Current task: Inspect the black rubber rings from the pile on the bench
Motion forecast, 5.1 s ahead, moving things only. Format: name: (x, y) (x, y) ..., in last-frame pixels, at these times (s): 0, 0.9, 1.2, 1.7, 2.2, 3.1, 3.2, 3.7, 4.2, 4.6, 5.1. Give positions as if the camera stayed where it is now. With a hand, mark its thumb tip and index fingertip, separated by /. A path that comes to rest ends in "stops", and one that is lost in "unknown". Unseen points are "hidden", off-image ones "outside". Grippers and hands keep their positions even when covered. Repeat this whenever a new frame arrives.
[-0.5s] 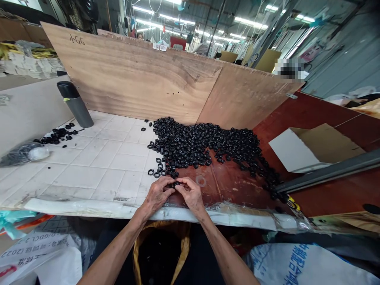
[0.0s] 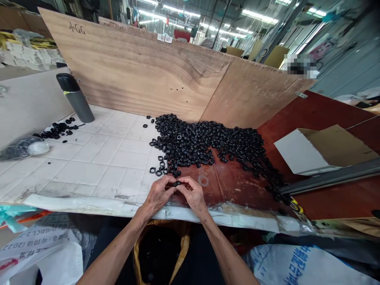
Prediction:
right hand: (178, 185)/(178, 182) (179, 183)/(183, 195) (179, 184)/(179, 189) (179, 185)/(179, 185) (179, 181)/(184, 193) (180, 181)/(184, 193) (179, 181)/(182, 189) (180, 184)/(178, 182) (180, 185)/(177, 179) (180, 185)/(178, 182) (180, 183)/(178, 183)

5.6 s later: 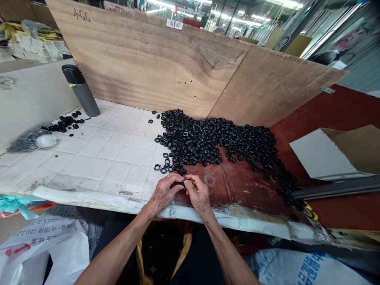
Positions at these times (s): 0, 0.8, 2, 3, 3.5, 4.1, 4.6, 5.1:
left hand: (184, 185)/(185, 182) (181, 183)/(182, 179) (175, 180)/(179, 176) (179, 179)/(182, 168) (181, 179)/(183, 174) (181, 179)/(183, 174) (183, 181)/(187, 177) (181, 180)/(183, 174)
right hand: (187, 181)/(185, 179) (185, 184)/(183, 183) (185, 178)/(182, 172) (186, 177)/(185, 170) (184, 178)/(182, 173) (184, 179)/(182, 175) (186, 174)/(183, 179) (184, 177)/(182, 183)

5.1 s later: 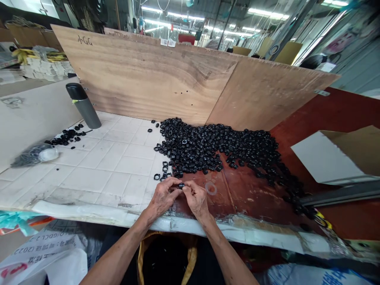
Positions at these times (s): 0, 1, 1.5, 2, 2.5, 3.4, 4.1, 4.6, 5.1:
pair of black rubber rings: (180, 186) (176, 202) (174, 223) hidden hidden hidden hidden hidden hidden
pile of black rubber rings: (191, 147) (191, 147) (191, 147) (191, 147) (188, 149) (190, 165) (188, 157) stops
left hand: (181, 189)/(183, 184) (176, 206)/(179, 198) (170, 228)/(177, 219) (165, 180)/(159, 150) (174, 180)/(176, 155) (184, 211)/(185, 209) (182, 207)/(183, 202) (181, 205)/(187, 197) (183, 204)/(183, 191)
right hand: (184, 186)/(183, 192) (181, 199)/(179, 205) (176, 219)/(172, 225) (213, 169)/(226, 162) (194, 164)/(200, 156) (194, 215)/(191, 210) (197, 207)/(195, 201) (191, 203)/(192, 204) (189, 206)/(188, 200)

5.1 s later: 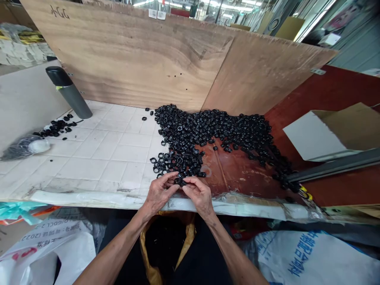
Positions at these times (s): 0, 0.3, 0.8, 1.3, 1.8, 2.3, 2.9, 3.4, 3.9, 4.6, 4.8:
pair of black rubber rings: (180, 183) (180, 184) (180, 186) (177, 186) (179, 186) (178, 185) (176, 211) (174, 228) hidden hidden hidden
left hand: (178, 186)/(179, 174) (179, 188)/(180, 182) (180, 189)/(182, 183) (180, 189)/(182, 185) (180, 189)/(181, 185) (180, 189)/(180, 184) (175, 217)/(180, 210) (173, 228)/(174, 220) (174, 186)/(177, 182) (179, 190)/(180, 184) (178, 190)/(181, 185)
right hand: (184, 187)/(184, 182) (184, 187)/(182, 182) (184, 186)/(183, 182) (181, 185)/(185, 194) (186, 185)/(183, 195) (182, 189)/(180, 190) (179, 211)/(179, 213) (178, 212)/(183, 220) (186, 183)/(187, 181) (183, 188)/(180, 184) (182, 187)/(180, 185)

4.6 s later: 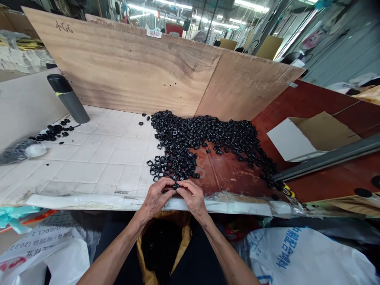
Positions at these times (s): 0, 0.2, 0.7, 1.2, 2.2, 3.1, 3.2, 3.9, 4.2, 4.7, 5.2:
pair of black rubber rings: (176, 186) (176, 186) (173, 186) (173, 185) (173, 185) (174, 185) (173, 186) (173, 185) (172, 195) (163, 215) (159, 234)
left hand: (175, 190)/(176, 185) (174, 190)/(177, 185) (172, 188)/(174, 184) (171, 187)/(173, 182) (171, 188)/(174, 183) (172, 189)/(174, 184) (172, 189)/(174, 185) (171, 188)/(173, 184) (172, 198)/(174, 193) (162, 220)/(165, 215) (158, 238)/(162, 233)
right hand: (179, 188)/(176, 185) (178, 187)/(176, 185) (177, 183)/(172, 186) (177, 186)/(174, 183) (176, 185)/(174, 183) (175, 187)/(174, 185) (176, 185)/(175, 188) (176, 188)/(175, 186) (176, 194)/(177, 198) (165, 218)/(164, 215) (158, 239)/(158, 237)

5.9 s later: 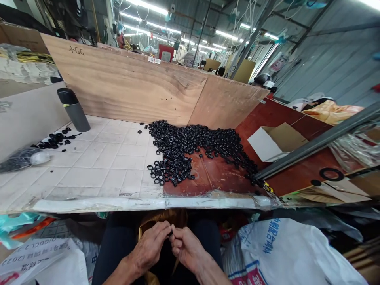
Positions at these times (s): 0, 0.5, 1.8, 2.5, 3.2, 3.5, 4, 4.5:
pair of black rubber rings: hidden hidden (173, 183) (174, 186) (173, 186) (172, 185) (172, 186) (170, 212)
left hand: (162, 238)/(173, 229) (176, 191)/(178, 184) (175, 187)/(173, 181) (174, 188)/(174, 184) (174, 189)/(175, 186) (174, 188)/(174, 184) (173, 189)/(174, 185) (167, 217)/(172, 214)
right hand: (168, 226)/(172, 232) (196, 182)/(197, 171) (177, 186)/(178, 182) (175, 185)/(174, 188) (176, 182)/(178, 195) (175, 187)/(172, 186) (174, 190)/(174, 186) (174, 208)/(174, 224)

